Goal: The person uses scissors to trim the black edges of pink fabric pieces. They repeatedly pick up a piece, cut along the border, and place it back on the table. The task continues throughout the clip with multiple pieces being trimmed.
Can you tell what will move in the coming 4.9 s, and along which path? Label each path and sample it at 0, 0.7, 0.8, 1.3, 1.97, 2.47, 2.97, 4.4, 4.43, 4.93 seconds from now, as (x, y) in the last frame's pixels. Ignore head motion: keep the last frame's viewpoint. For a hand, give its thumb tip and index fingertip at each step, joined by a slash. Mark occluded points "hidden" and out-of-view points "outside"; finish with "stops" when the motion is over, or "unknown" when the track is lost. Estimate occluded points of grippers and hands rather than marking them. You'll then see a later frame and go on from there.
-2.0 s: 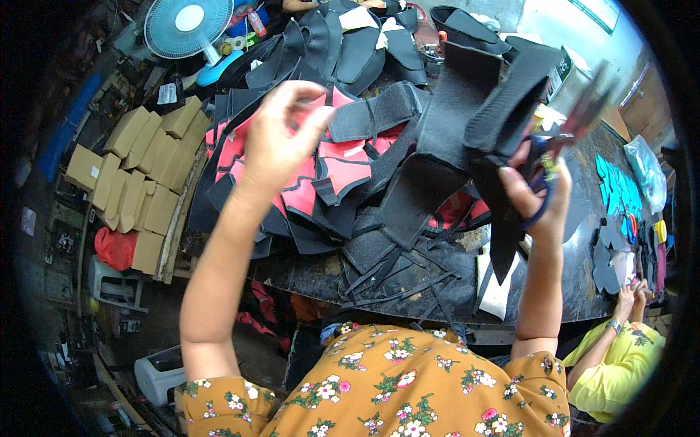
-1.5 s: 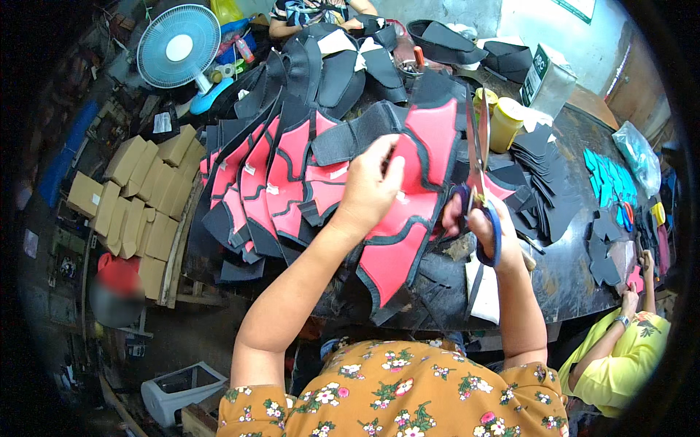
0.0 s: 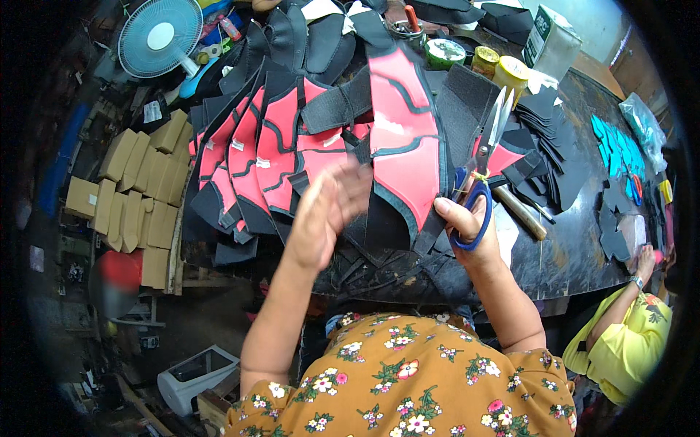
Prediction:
blue-handled scissors: (481, 166) (451, 245) (449, 246) (451, 246) (439, 230) (447, 252) (454, 249) (440, 232) (439, 232) (453, 257)
pink fabric piece with black edges: (402, 142) (358, 139) (357, 141) (355, 139) (355, 103) (340, 134) (335, 136) (372, 206) (371, 206) (372, 212)
left hand: (337, 174)/(361, 153) (340, 207)/(349, 165) (339, 211)/(350, 167) (338, 207)/(346, 164) (383, 202)/(379, 168) (377, 192)/(371, 164) (380, 196)/(374, 172) (351, 178)/(348, 170) (349, 176)/(346, 168) (348, 184)/(346, 174)
right hand: (436, 202)/(436, 182) (467, 281)/(475, 268) (464, 280)/(474, 264) (461, 281)/(478, 262) (430, 268)/(433, 251) (420, 267)/(420, 256) (434, 265)/(421, 241) (430, 278)/(427, 263) (430, 277)/(427, 263) (436, 280)/(433, 269)

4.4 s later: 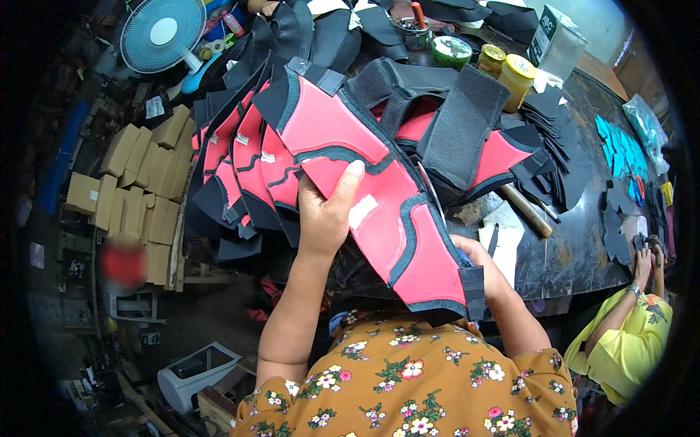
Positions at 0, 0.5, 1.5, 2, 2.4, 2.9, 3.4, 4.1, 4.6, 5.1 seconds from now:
blue-handled scissors: (446, 224) (460, 249) (452, 236) (452, 234) (444, 234) (418, 165) (431, 154) (435, 174) (451, 173) (454, 175)
pink fabric piece with black edges: (380, 197) (381, 202) (397, 232) (400, 242) (406, 258) (418, 251) (425, 247) (319, 215) (324, 217) (330, 217)
left hand: (358, 166)/(354, 158) (356, 173)/(354, 163) (376, 199)/(376, 183) (385, 213)/(382, 193) (372, 202)/(374, 176) (378, 174)/(374, 146) (379, 166)/(380, 141) (308, 130)/(305, 86) (323, 135)/(320, 91) (335, 139)/(330, 96)
right hand: (437, 270)/(434, 255) (443, 272)/(440, 262) (443, 275)/(442, 260) (444, 268)/(441, 260) (436, 267)/(425, 254) (428, 254)/(415, 227) (423, 244)/(415, 224) (438, 215)/(449, 209) (453, 214)/(471, 207) (458, 216)/(477, 208)

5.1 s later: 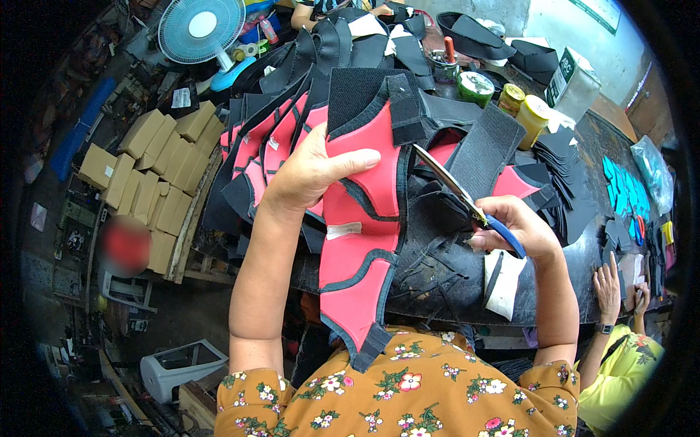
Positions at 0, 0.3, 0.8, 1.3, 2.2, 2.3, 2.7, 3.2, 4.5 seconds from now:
blue-handled scissors: (470, 205) (478, 211) (500, 219) (521, 216) (501, 202) (503, 195) (534, 196) (500, 194) (467, 256)
pink fabric piece with black edges: (361, 229) (382, 231) (262, 120) (281, 141) stops
pink fabric piece with black edges: (483, 158) (483, 158) (483, 158) (483, 158) (467, 167) (468, 168) (367, 64) (449, 180) (414, 152)
left hand: (373, 160)/(370, 120) (386, 179)/(385, 146) (243, 69)/(219, 40) (290, 131)/(279, 96) (460, 160)/(458, 140) (459, 154)/(456, 132) (427, 106)/(426, 90) (410, 215)/(421, 205) (399, 197)/(402, 168)
right hand: (470, 242)/(487, 237) (472, 244)/(493, 239) (493, 252)/(497, 250) (507, 240)/(505, 244) (508, 214)/(480, 229) (508, 209)/(483, 225) (545, 215)/(502, 217) (464, 219)/(471, 210) (468, 289)/(485, 279)

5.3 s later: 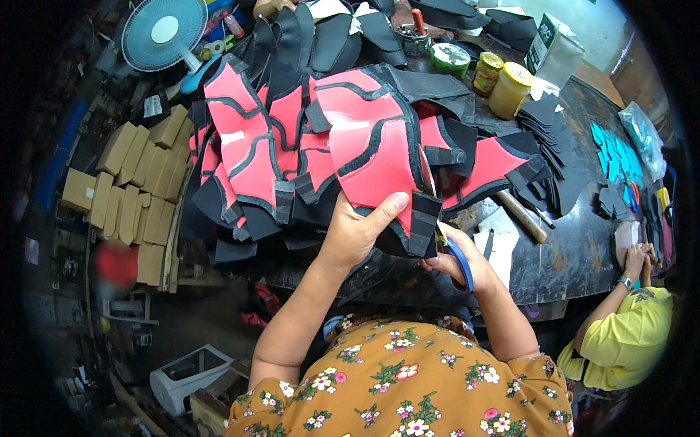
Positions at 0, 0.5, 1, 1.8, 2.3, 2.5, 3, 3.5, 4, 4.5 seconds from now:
blue-handled scissors: (441, 234) (457, 253) (452, 231) (449, 225) (439, 227) (444, 244) (441, 242) (443, 235) (446, 239) (445, 248)
pink fabric piece with black edges: (372, 137) (371, 145) (371, 157) (371, 185) (374, 194) (375, 200) (378, 211) (391, 228) (400, 242) (400, 260)
left hand: (400, 201)/(397, 179) (397, 196)/(386, 163) (403, 211)/(389, 176) (380, 194)/(364, 171) (365, 177)/(359, 169) (363, 175)/(359, 173) (369, 185)/(368, 182) (382, 198)/(379, 189) (398, 219)/(394, 205) (372, 202)/(366, 176)
right hand: (425, 260)/(414, 238) (442, 277)/(429, 257) (440, 261)/(433, 247) (439, 260)/(428, 248) (432, 258)/(423, 249) (436, 266)/(434, 261) (431, 265)/(439, 264) (428, 264)/(433, 254) (432, 260)/(422, 244) (431, 275)/(417, 245)

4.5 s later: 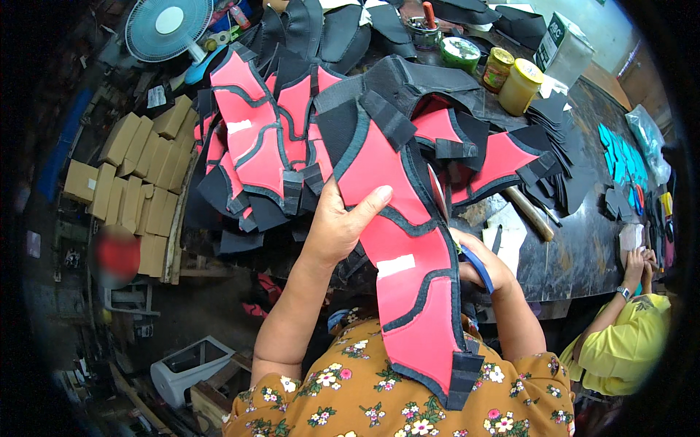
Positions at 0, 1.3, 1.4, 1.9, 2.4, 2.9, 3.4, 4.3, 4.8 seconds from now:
blue-handled scissors: (455, 243) (451, 233) (452, 233) (451, 226) (428, 176) (430, 174) (434, 163) stops
pink fabric piece with black edges: (411, 253) (415, 258) (412, 257) (418, 256) (429, 258) (435, 256) (432, 256) (435, 256) (438, 256)
left hand: (384, 193)/(378, 167) (390, 193)/(384, 164) (386, 191)/(381, 162) (390, 191)/(382, 160) (397, 199)/(387, 165) (387, 180)/(379, 146) (398, 182)/(385, 143) (400, 180)/(392, 148) (398, 179)/(387, 139)
right hand: (440, 270)/(427, 239) (438, 260)/(427, 235) (437, 259)/(426, 234) (434, 249)/(424, 235) (430, 253)/(418, 220) (435, 260)/(421, 226) (426, 255)/(419, 219) (428, 258)/(420, 224) (433, 263)/(421, 224)

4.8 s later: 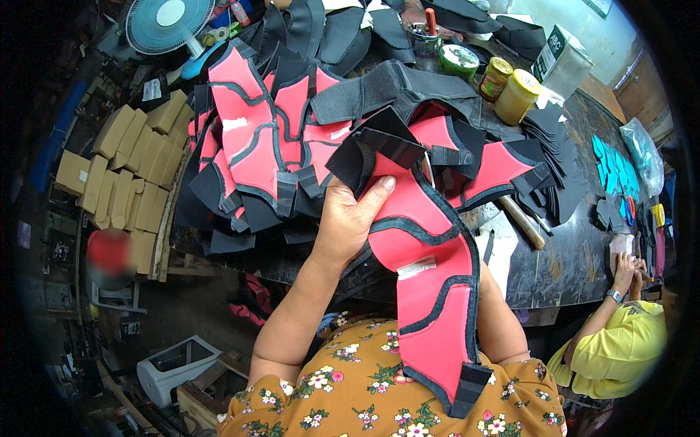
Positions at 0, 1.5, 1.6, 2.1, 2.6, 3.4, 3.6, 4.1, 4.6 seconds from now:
blue-handled scissors: (429, 170) (451, 212) (452, 207) (448, 213) (467, 214) (454, 208) (465, 203) (469, 202) (504, 197)
pink fabric piece with black edges: (432, 262) (347, 219) (347, 214) (340, 220) (233, 143) (231, 134) stops
pink fabric piece with black edges: (421, 87) (421, 87) (421, 87) (421, 87) (421, 87) (421, 87) (419, 86) (396, 79) (442, 233)
left hand: (395, 185)/(385, 144) (337, 168)/(333, 132) (338, 167)/(336, 129) (325, 170)/(313, 128) (255, 101)/(222, 55) (403, 126)/(387, 80) (406, 109)/(399, 87) (366, 73)/(376, 64) (415, 208)/(420, 185)
right hand: (425, 269)/(414, 230) (461, 255)/(466, 248) (461, 253)/(468, 245) (451, 253)/(466, 247) (460, 248)/(467, 242) (454, 223)/(444, 240) (472, 215)/(455, 232) (458, 229)/(455, 232) (475, 207)/(501, 173)

